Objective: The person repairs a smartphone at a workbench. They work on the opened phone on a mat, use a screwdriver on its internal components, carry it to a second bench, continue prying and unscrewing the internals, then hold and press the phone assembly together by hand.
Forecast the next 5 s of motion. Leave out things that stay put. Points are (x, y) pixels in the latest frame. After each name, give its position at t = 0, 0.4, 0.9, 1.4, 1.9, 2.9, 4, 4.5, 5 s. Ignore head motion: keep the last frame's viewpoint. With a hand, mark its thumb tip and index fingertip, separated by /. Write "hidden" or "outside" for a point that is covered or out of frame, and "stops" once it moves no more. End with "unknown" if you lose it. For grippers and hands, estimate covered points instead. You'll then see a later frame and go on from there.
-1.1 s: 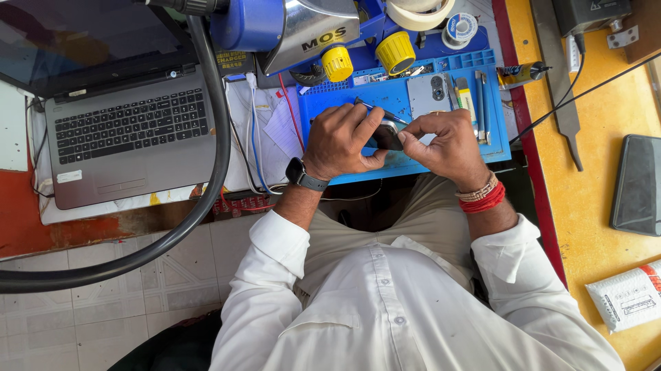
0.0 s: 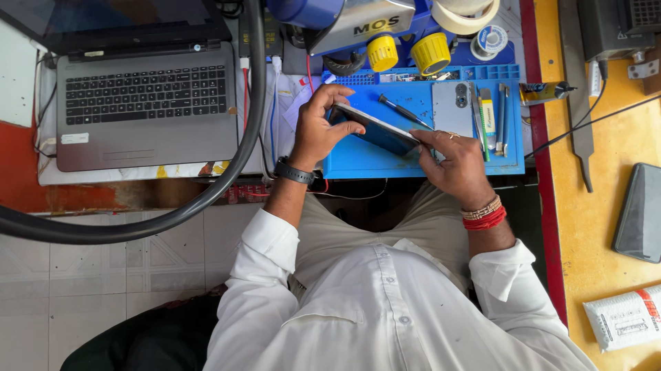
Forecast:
black-screen smartphone with silver frame: (376, 131) (376, 123) (400, 123) (396, 130) (396, 130) (394, 134) (393, 145) (394, 145) (398, 140)
left hand: (366, 127)/(352, 92) (381, 137)/(355, 95) (401, 141)/(392, 100) (387, 148)/(407, 93) (384, 148)/(408, 92) (380, 150)/(397, 119) (379, 151)/(397, 130) stops
right hand: (421, 148)/(412, 130) (401, 144)/(409, 137) (431, 132)/(427, 119) (415, 127)/(415, 122) (417, 128)/(417, 122) (420, 135)/(421, 133) (416, 148)/(417, 142) (416, 148)/(417, 140) (422, 144)/(418, 136)

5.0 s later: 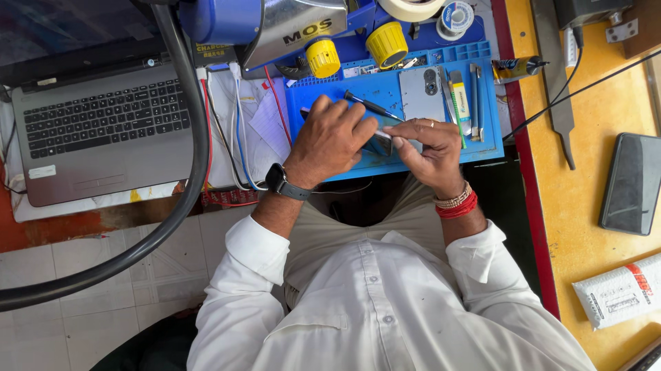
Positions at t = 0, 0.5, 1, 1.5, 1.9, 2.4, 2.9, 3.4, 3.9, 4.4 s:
black-screen smartphone with silver frame: (370, 136) (355, 116) (348, 120) (348, 122) (348, 127) (345, 131) (341, 134) (342, 136) (341, 137) (338, 139)
left hand: (357, 145)/(365, 129) (374, 123)/(351, 104) (316, 128)/(323, 117) (323, 140)/(326, 134) (321, 146)/(323, 139) (319, 150)/(319, 146) (314, 152)/(315, 147) (314, 153)/(315, 149) (312, 152)/(315, 148) (312, 158)/(314, 155)
right hand: (395, 138)/(390, 130) (368, 137)/(374, 115) (363, 115)/(358, 96) (342, 139)/(346, 79) (343, 141)/(345, 85) (342, 144)/(344, 87) (339, 141)/(339, 92) (338, 144)/(339, 95) (340, 143)/(340, 101) (337, 142)/(335, 101)

